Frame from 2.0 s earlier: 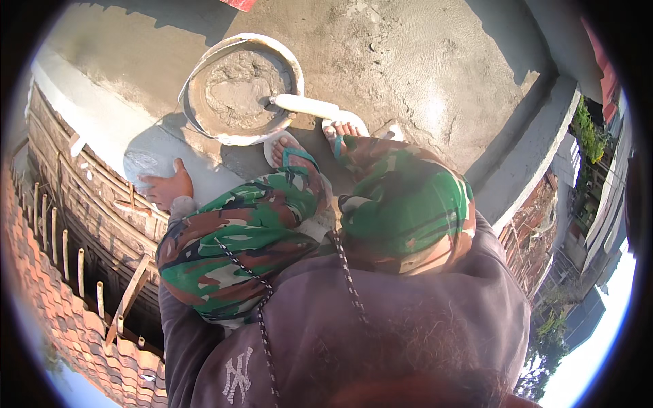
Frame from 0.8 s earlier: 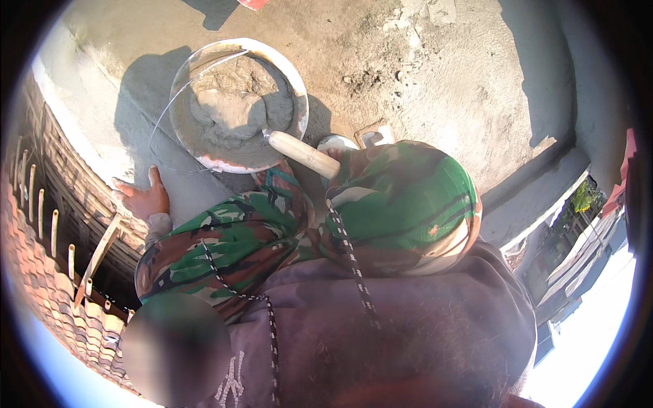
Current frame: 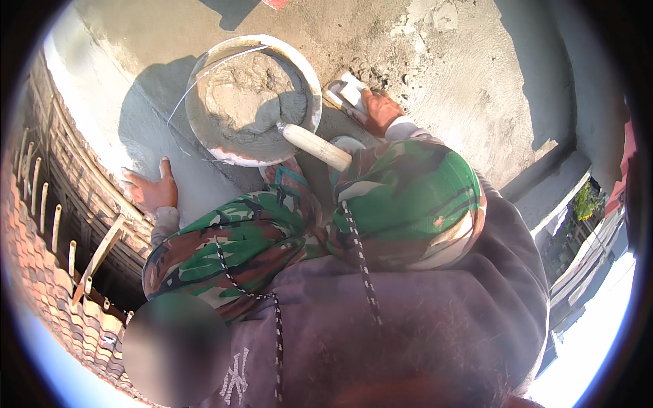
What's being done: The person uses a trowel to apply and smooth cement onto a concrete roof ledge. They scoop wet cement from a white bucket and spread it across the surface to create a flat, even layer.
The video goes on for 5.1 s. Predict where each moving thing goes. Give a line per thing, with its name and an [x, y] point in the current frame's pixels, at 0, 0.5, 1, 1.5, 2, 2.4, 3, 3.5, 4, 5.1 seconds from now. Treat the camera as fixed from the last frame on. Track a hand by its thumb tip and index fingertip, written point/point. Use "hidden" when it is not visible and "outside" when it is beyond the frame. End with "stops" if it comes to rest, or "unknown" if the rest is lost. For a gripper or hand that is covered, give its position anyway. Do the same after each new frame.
rectangular plastering float with white handle: [350, 98] [350, 85] [343, 77] [349, 50] [356, 56] [394, 24] [404, 22] [456, 14] [376, 63] outside
left hand: [165, 159]/[121, 171] [166, 160]/[125, 176] [166, 161]/[125, 175] [165, 160]/[125, 175] [166, 159]/[127, 173] [168, 159]/[126, 171] [167, 159]/[124, 169] [170, 163]/[125, 171] [165, 168]/[123, 174] [143, 6]/outside
right hand: [349, 114]/[363, 95] [342, 96]/[362, 85] [337, 86]/[356, 75] [339, 56]/[360, 51] [353, 57]/[371, 48] [376, 27]/[397, 24] [397, 30]/[414, 25] [439, 3]/[468, 1] [386, 53]/[401, 40] outside

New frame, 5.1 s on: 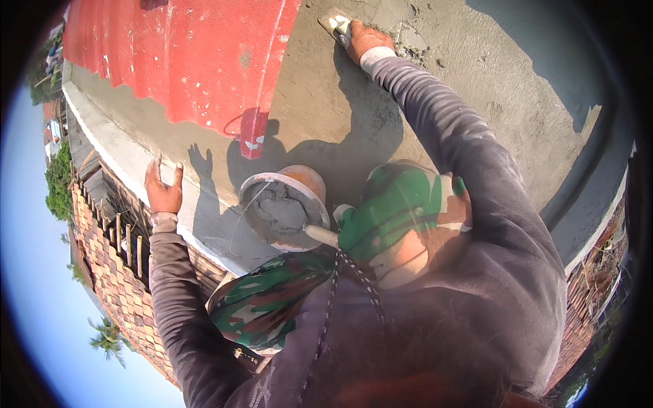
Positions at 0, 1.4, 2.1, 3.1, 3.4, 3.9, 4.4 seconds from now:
rectangular plastering float with white handle: [342, 31] [372, 34] outside [366, 11] outside outside outside
left hand: [182, 168]/[163, 157] [219, 5]/outside [222, 8]/outside [218, 11]/outside [222, 10]/outside stops
right hand: [357, 50]/[360, 42] [385, 41]/[390, 33] [389, 8]/[399, 4] [369, 16]/[385, 15] [370, 3]/[384, 2] outside outside

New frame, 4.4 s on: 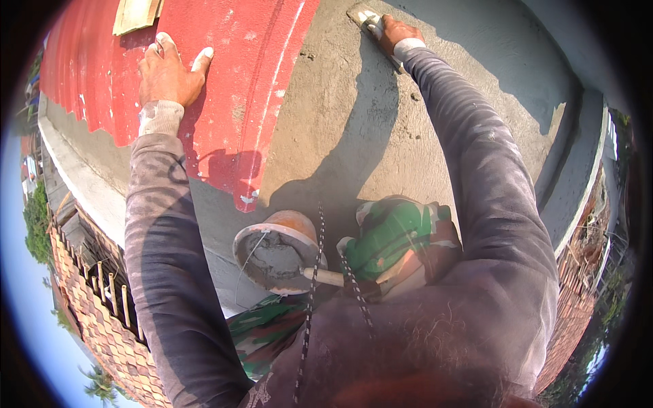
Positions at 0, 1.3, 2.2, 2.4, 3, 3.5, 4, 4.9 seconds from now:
rectangular plastering float with white handle: [372, 29] [354, 28] [264, 103] [313, 50] [338, 99] [353, 110] [404, 61] [340, 23]
left hand: [207, 51]/[162, 34] [205, 59]/[160, 39] [197, 65]/[160, 38] [197, 65]/[158, 39] [207, 57]/[165, 33] [157, 190]/[127, 165] [175, 279]/[155, 276] [187, 292]/[171, 288]
right hand: [381, 36]/[388, 31] outside/[355, 1] [275, 117]/[276, 108] [310, 62]/[318, 63] [339, 111]/[351, 102] [359, 116]/[372, 106] [403, 56]/[418, 57] [341, 28]/[353, 25]

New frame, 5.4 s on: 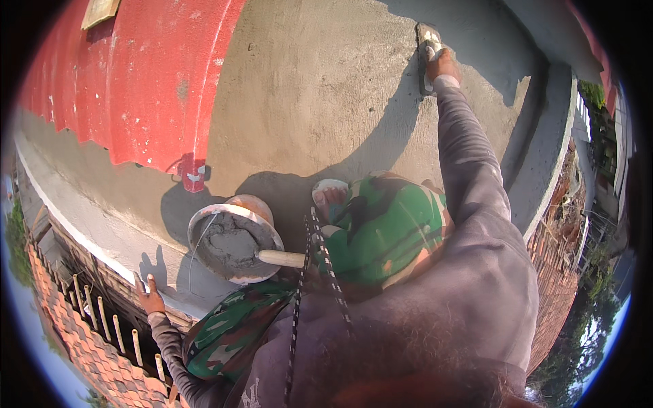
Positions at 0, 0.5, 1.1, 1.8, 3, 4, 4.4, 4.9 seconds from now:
rectangular plastering float with white handle: [428, 53] [329, 122] [413, 90] [318, 131] outside outside outside outside
right hand: [428, 50]/[443, 55] [340, 139]/[349, 123] [410, 92]/[425, 92] [333, 148]/[338, 130] [302, 7]/[311, 8] outside outside outside

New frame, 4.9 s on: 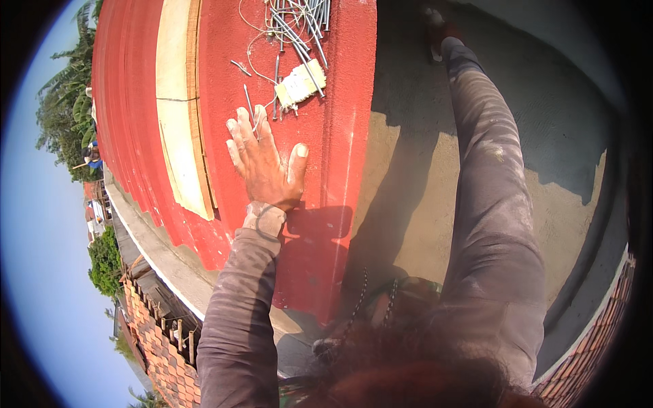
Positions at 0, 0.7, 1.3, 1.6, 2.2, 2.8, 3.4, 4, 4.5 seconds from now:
rectangular plastering float with white handle: [436, 28] [389, 84] [337, 150] [323, 218] [330, 214] [325, 214] [344, 200] [384, 131] [406, 162]
right hand: [431, 24]/[440, 29] [332, 72]/[339, 71] [331, 170]/[336, 166] [329, 230]/[325, 219] [340, 223]/[341, 215] [332, 228]/[336, 217] [354, 217]/[361, 202] [385, 139]/[398, 130] [398, 148]/[407, 140]

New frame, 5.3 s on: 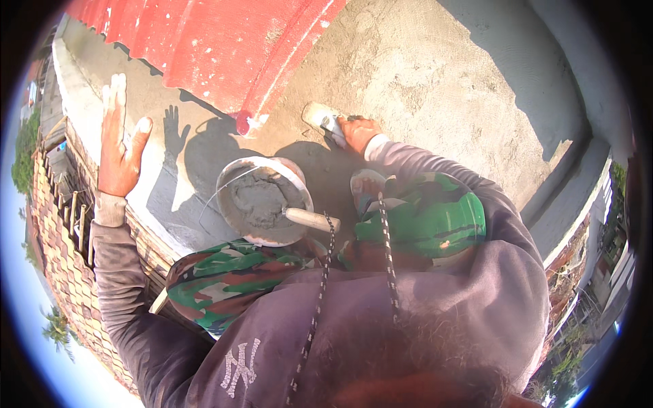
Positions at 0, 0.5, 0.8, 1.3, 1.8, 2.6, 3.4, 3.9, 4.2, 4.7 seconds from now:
rectangular plastering float with white handle: [325, 122] [333, 98] [339, 50] [322, 56] [346, 10] [359, 11] [353, 52] outside [460, 12] [517, 108]
left hand: [144, 124]/[124, 85] [155, 242]/[147, 223] [161, 249]/[152, 230] [159, 249]/[154, 233] [160, 244]/[157, 231] [161, 254]/[160, 244] [165, 224]/[162, 210] [162, 243]/[163, 238] [163, 247]/[168, 245] [161, 226]/[162, 218]
right hand: [348, 131]/[346, 114] [344, 106]/[350, 88] [337, 51]/[352, 45] [327, 57]/[340, 49] [341, 15]/[352, 17] [357, 2]/[368, 2] [366, 68]/[373, 59] outside [457, 14]/[468, 20] [512, 98]/[514, 112]

